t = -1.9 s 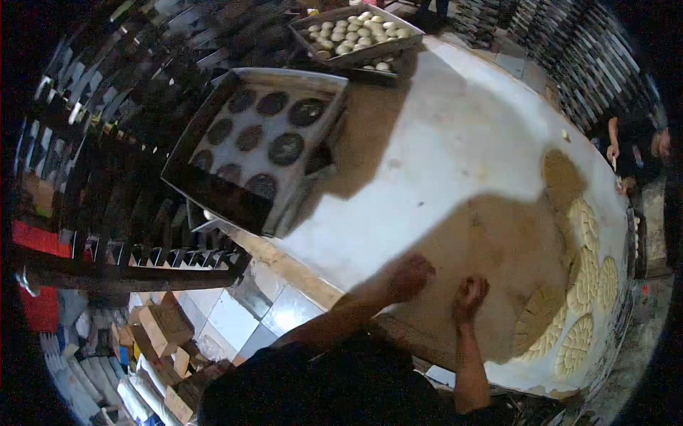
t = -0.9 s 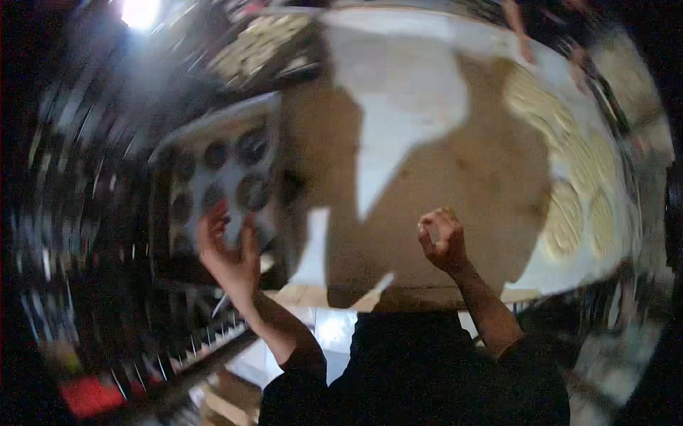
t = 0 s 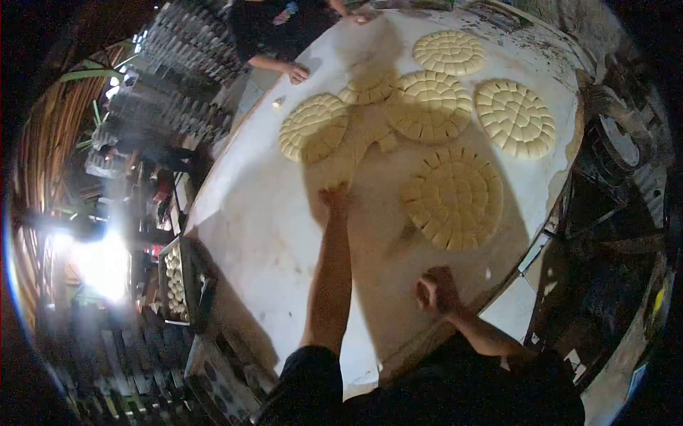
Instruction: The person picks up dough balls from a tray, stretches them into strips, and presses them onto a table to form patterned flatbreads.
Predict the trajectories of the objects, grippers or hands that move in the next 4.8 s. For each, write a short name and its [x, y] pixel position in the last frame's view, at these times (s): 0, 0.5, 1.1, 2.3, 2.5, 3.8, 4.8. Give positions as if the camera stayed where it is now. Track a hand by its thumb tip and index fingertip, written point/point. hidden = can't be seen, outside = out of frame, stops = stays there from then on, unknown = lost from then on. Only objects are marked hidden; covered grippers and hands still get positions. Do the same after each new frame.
pale dough ball: [332, 183] [352, 343] [311, 340] [334, 373] [338, 378] hidden [244, 407]
pale dough ball: [340, 168] [371, 323] [421, 273] [417, 277] [416, 278] hidden [248, 403]
pale dough ball: hidden hidden hidden hidden hidden [354, 151] [327, 390]
pale dough ball: hidden hidden hidden hidden hidden [365, 142] [351, 373]
left hand: [336, 177]/[326, 179] [353, 352]/[347, 343] [327, 336]/[316, 335] [352, 343]/[345, 338] [339, 382]/[328, 374] [366, 158]/[344, 135] [334, 391]/[326, 382]
right hand: [417, 291]/[424, 291] [359, 341]/[365, 332] [403, 292]/[407, 280] [373, 300]/[377, 295] [396, 292]/[401, 287] [425, 293]/[433, 287] [344, 380]/[347, 363]

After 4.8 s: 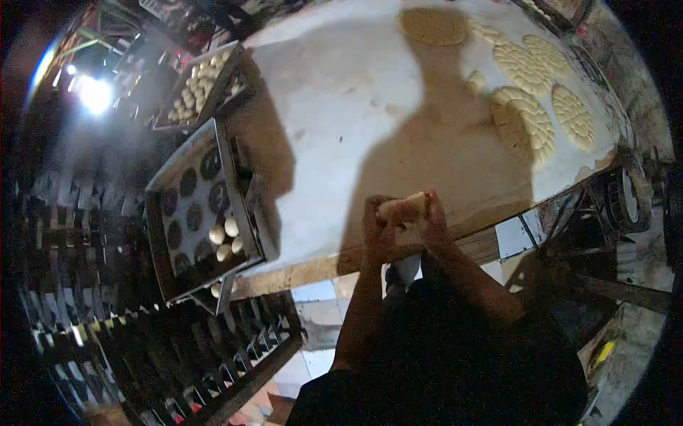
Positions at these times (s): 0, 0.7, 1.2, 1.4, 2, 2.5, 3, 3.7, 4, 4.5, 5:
pale dough ball: [388, 210] [387, 171] [386, 150] [380, 167] [361, 221] [211, 213] stops
pale dough ball: [416, 203] hidden hidden hidden [480, 159] [217, 202] [224, 205] stops
pale dough ball: hidden hidden hidden hidden hidden hidden hidden [461, 122] [416, 177] hidden hidden
pale dough ball: hidden hidden hidden hidden hidden hidden hidden [442, 114] [432, 174] hidden hidden
left hand: [401, 212]/[390, 200] [394, 166]/[387, 162] [393, 148]/[387, 143] [388, 197]/[381, 187] [366, 226]/[361, 208] [217, 223]/[211, 207] [405, 143]/[391, 136] [464, 109]/[456, 108] [423, 186]/[419, 176] [393, 222]/[387, 216] [424, 207]/[424, 197]
right hand: [409, 207]/[414, 193] [461, 153]/[471, 144] [446, 135]/[447, 129] [464, 180]/[457, 167] [471, 156]/[474, 155] [204, 217]/[199, 205] [444, 169]/[447, 162] [493, 165]/[497, 160] [433, 173]/[438, 166] [485, 177]/[489, 171] [463, 191]/[459, 182]

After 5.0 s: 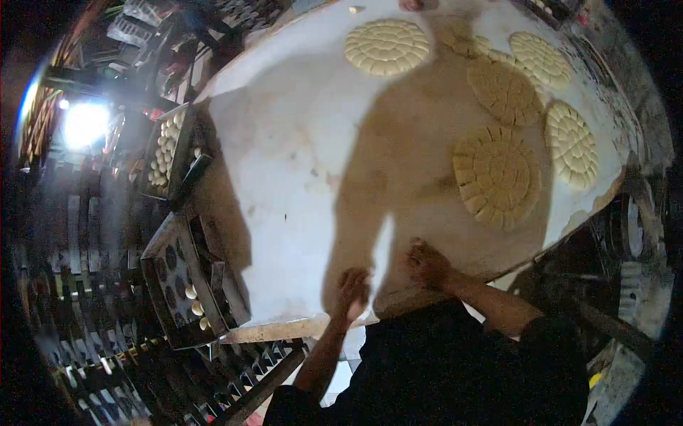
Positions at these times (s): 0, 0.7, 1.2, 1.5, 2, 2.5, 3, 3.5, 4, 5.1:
pale dough ball: hidden [302, 245] [237, 324] [185, 271] stops
pale dough ball: hidden hidden [440, 227] [197, 269] [190, 272] stops
pale dough ball: hidden hidden hidden hidden hidden hidden [395, 161] [328, 279] hidden hidden
left hand: [366, 285]/[367, 275] [313, 240]/[303, 234] [245, 332]/[232, 310] [188, 274]/[186, 266] [212, 304]/[199, 292] [449, 141]/[439, 130] [413, 154]/[391, 150] [333, 276]/[330, 271] [319, 269]/[305, 263] [327, 242]/[324, 238]
right hand: [412, 264]/[410, 251] [407, 186]/[418, 180] [422, 223]/[426, 224] [178, 292]/[173, 279] [268, 244]/[269, 238] [449, 240]/[454, 238] [444, 237]/[452, 234] [344, 278]/[353, 262] [425, 250]/[439, 239] [379, 199]/[384, 193]

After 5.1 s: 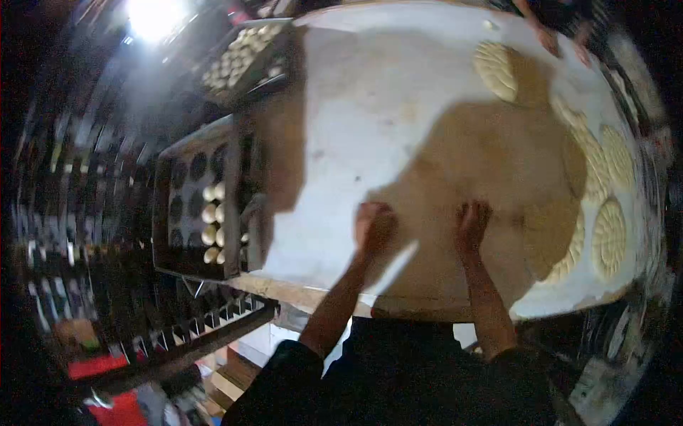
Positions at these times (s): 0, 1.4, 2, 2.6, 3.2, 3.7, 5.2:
pale dough ball: hidden hidden [516, 216] [382, 262] [375, 236] [369, 214] [215, 146]
pale dough ball: hidden hidden [512, 215] [415, 263] hidden hidden [227, 148]
left hand: [391, 224]/[389, 218] [437, 256]/[441, 241] [523, 226]/[515, 212] [388, 265]/[390, 252] [397, 227]/[391, 217] [378, 213]/[375, 205] [220, 147]/[223, 142]
right hand: [463, 206]/[468, 204] [458, 244]/[466, 242] [503, 266]/[501, 267] [406, 273]/[416, 265] [485, 257]/[501, 253] [487, 230]/[493, 224] [207, 155]/[206, 145]

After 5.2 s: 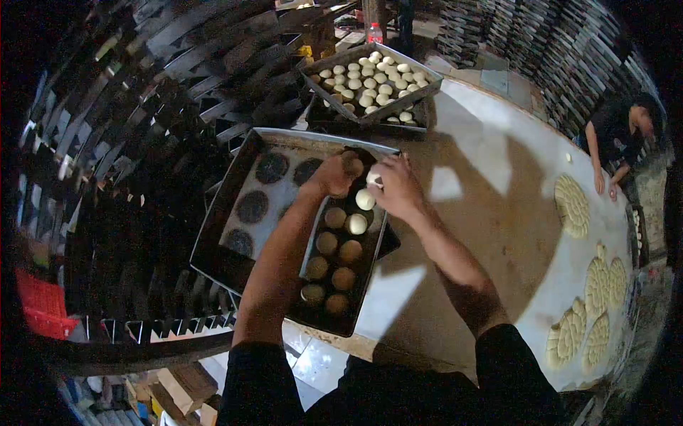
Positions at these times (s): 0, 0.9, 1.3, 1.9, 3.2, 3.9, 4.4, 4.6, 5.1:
pale dough ball: hidden [547, 333] [524, 331] [448, 336] hidden [396, 344] [284, 287] hidden hidden
pale dough ball: hidden hidden [531, 339] [489, 351] hidden [503, 318] [293, 261] stops
left hand: [354, 170]/[357, 165] [556, 348]/[555, 330] [536, 346]/[529, 329] [460, 343]/[459, 333] [448, 330]/[449, 318] [380, 362]/[383, 342] [291, 295]/[258, 258] [359, 302]/[331, 274] [548, 359]/[553, 341]
right hand: [373, 181]/[377, 169] [542, 358]/[543, 361] [546, 364]/[544, 367] [504, 357]/[504, 352] [521, 340]/[523, 333] [503, 310]/[498, 312] [305, 285]/[301, 269] [453, 300]/[457, 298] [546, 376]/[541, 377]

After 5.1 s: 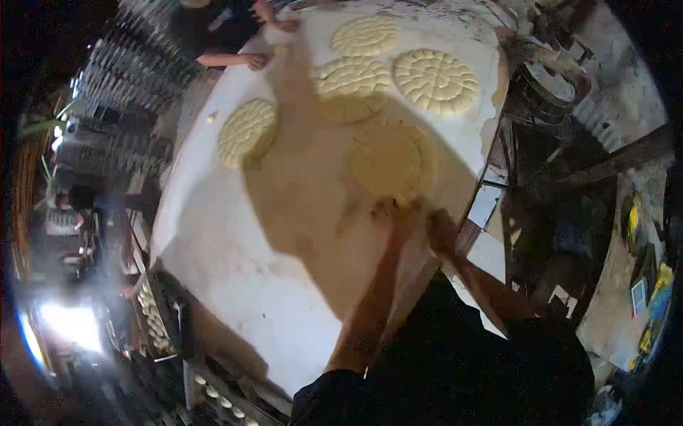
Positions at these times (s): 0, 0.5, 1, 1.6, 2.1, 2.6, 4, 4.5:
pale dough ball: hidden [388, 228] [330, 347] [312, 321] [298, 301] [292, 315] hidden hidden
pale dough ball: hidden [403, 215] [351, 318] [350, 250] hidden hidden hidden hidden
left hand: [410, 204]/[385, 195] [398, 229]/[376, 217] [336, 348]/[328, 341] [317, 295]/[305, 299] [300, 303]/[301, 301] [302, 313]/[294, 310] [317, 297]/[307, 293] [411, 192]/[416, 193]
right hand: [429, 218]/[432, 221] [429, 217]/[430, 213] [344, 322]/[352, 310] [340, 257]/[345, 243] [333, 248]/[327, 235] [315, 237]/[315, 228] [329, 309]/[329, 303] [430, 178]/[427, 182]

